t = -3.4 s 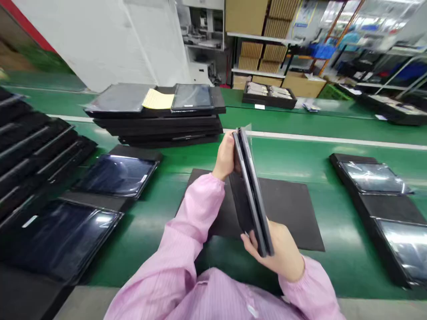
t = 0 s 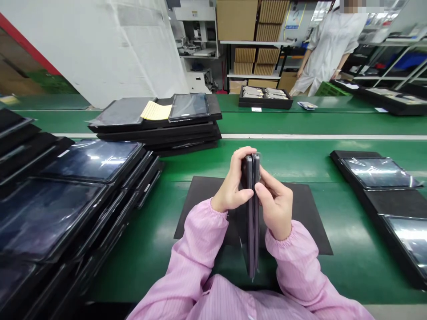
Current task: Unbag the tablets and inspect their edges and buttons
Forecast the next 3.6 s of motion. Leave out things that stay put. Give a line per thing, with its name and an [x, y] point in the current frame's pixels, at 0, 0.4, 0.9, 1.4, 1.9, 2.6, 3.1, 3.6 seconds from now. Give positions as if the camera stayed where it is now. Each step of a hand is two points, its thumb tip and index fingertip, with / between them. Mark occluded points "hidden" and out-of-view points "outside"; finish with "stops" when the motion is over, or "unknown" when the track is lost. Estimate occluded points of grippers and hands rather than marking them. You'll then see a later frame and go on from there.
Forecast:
gray tablet in clear film: [256, 213] [251, 218] [248, 236] [239, 272] [236, 266] [209, 196] [203, 186] [218, 188]
gray tablet in clear film: [250, 215] [246, 219] [244, 233] [236, 260] [233, 256] hidden hidden hidden
left hand: [256, 195]/[258, 152] [251, 186]/[253, 159] [252, 197]/[253, 173] [247, 244]/[251, 206] [234, 260]/[240, 212] [206, 212]/[206, 194] [206, 213]/[207, 199] [205, 216]/[209, 198]
right hand: [256, 183]/[248, 163] [253, 194]/[245, 172] [254, 192]/[252, 185] [250, 227]/[250, 216] [247, 218]/[245, 199] [233, 184]/[236, 184] [196, 220]/[194, 227] [183, 287]/[194, 282]

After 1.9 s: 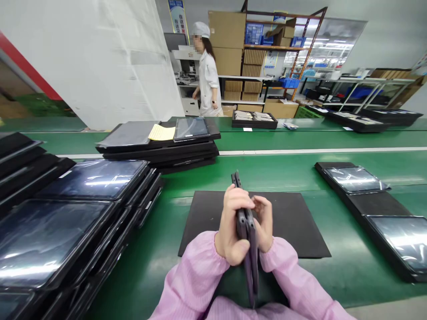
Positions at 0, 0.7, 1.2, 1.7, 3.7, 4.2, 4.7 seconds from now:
gray tablet in clear film: [254, 249] [215, 206] [210, 197] [222, 199] [263, 209] [298, 210] [289, 209]
gray tablet in clear film: [246, 251] hidden hidden hidden [212, 216] [211, 215] [225, 212]
left hand: [251, 245]/[251, 208] [213, 223]/[210, 206] [212, 224]/[211, 211] [211, 227]/[213, 210] [205, 215]/[201, 216] [201, 222]/[199, 224] [209, 230]/[212, 222]
right hand: [254, 220]/[249, 205] [236, 194]/[238, 194] [204, 230]/[203, 237] [191, 307]/[202, 301] [280, 216]/[281, 220] [291, 227]/[285, 215] [256, 208]/[255, 211]

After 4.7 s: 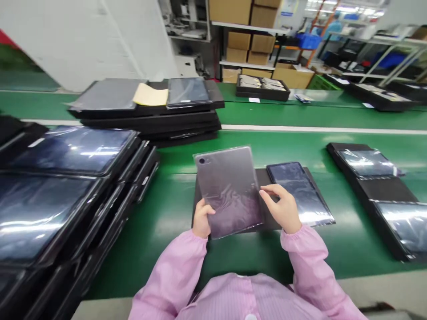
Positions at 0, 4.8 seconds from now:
gray tablet in clear film: [229, 192] [247, 194]
left hand: [211, 210]/[214, 201] [220, 207]/[223, 195]
right hand: [263, 190]/[260, 192] [257, 197]/[252, 197]

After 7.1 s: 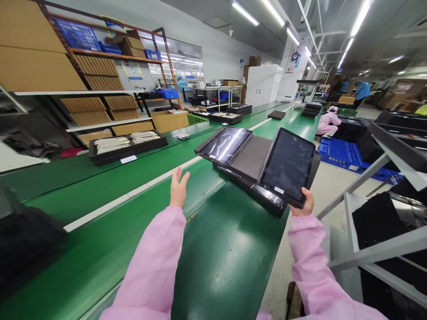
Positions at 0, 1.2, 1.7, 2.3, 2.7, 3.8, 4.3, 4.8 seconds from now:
left hand: [187, 173]/[181, 166] [173, 251]/[165, 239] [173, 252]/[166, 239] [172, 252]/[168, 239] [173, 252]/[170, 239] unknown

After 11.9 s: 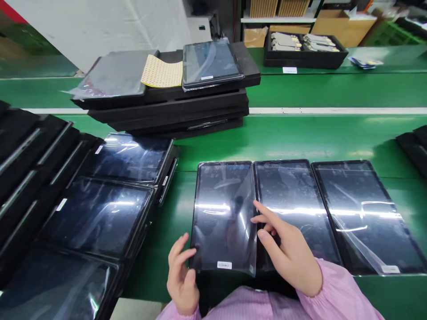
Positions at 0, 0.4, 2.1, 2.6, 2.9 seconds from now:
clear plastic film: [227, 218] [214, 216] hidden [173, 259] [171, 259]
left hand: [190, 266]/[194, 252] [205, 248]/[195, 222] [208, 259]/[195, 228] [199, 256]/[186, 230] unknown
right hand: [264, 226]/[252, 203] [239, 246]/[216, 232] unknown

